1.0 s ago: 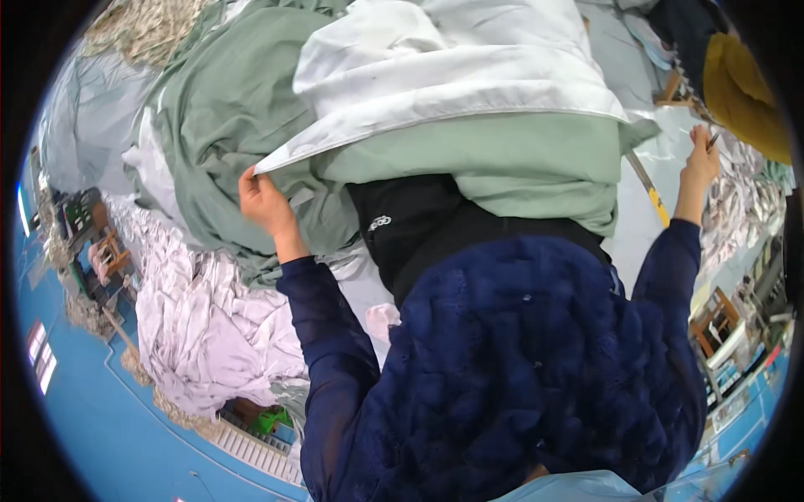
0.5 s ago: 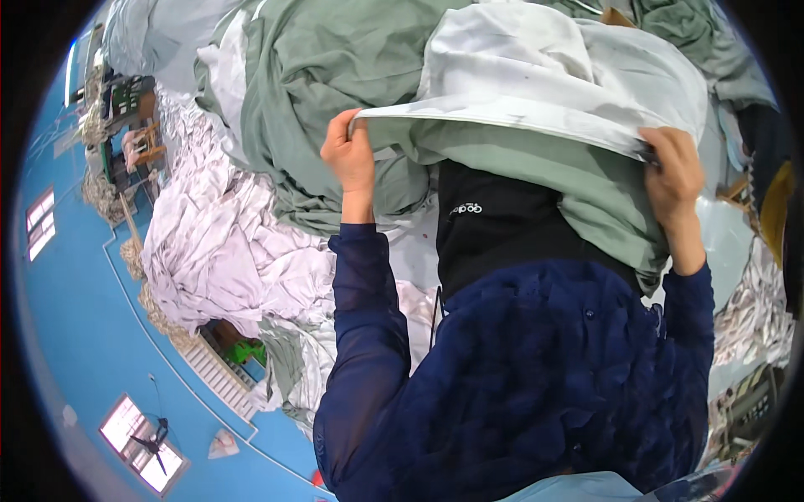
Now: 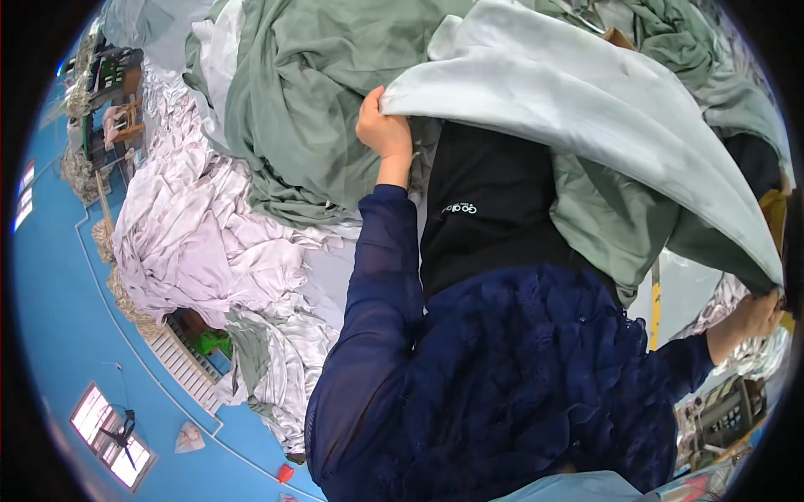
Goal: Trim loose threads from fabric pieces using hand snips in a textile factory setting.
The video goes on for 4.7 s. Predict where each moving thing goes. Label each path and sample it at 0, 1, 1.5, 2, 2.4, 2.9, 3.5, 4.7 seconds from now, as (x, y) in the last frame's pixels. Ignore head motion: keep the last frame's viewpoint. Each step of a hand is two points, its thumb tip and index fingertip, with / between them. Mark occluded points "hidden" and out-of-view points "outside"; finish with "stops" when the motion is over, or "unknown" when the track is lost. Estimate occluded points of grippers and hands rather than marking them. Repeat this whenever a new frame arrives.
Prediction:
green and white fabric sheet: (603, 132) (580, 121) (569, 121) (589, 108) (591, 101) (583, 110) (611, 136) (550, 108)
black thread snips: hidden hidden hidden (609, 139) (584, 123) (603, 109) (730, 154) hidden
left hand: (389, 99)/(383, 90) (335, 67)/(342, 53) (359, 70)/(356, 69) (554, 113)/(554, 101) (561, 110)/(559, 108) (563, 120)/(558, 106) (555, 118)/(551, 109) (584, 225)/(629, 176)
right hand: (769, 288)/(779, 279) (751, 304)/(752, 305) (740, 286)/(744, 283) (597, 135)/(600, 122) (575, 121)/(579, 114) (589, 108)/(591, 117) (717, 142)/(713, 141) (658, 201)/(655, 191)

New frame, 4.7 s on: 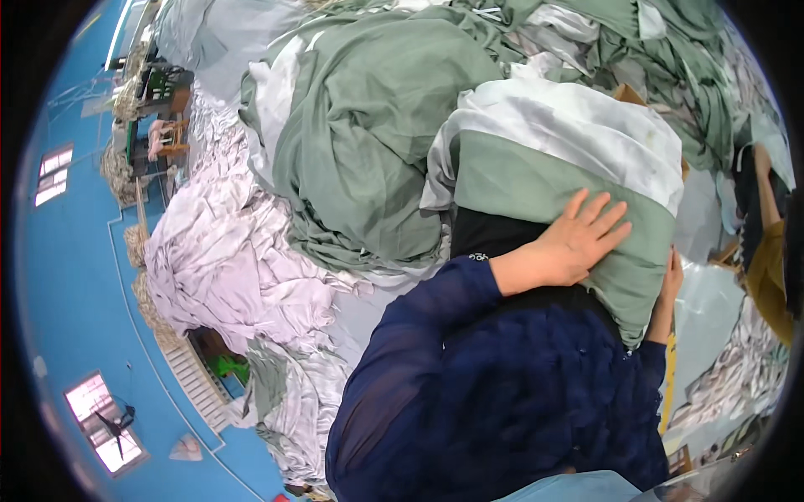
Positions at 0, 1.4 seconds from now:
green and white fabric sheet: (565, 169) (582, 188)
left hand: (589, 275)/(628, 227) (643, 270)/(649, 223)
right hand: (668, 250)/(665, 241) (692, 221)/(689, 210)

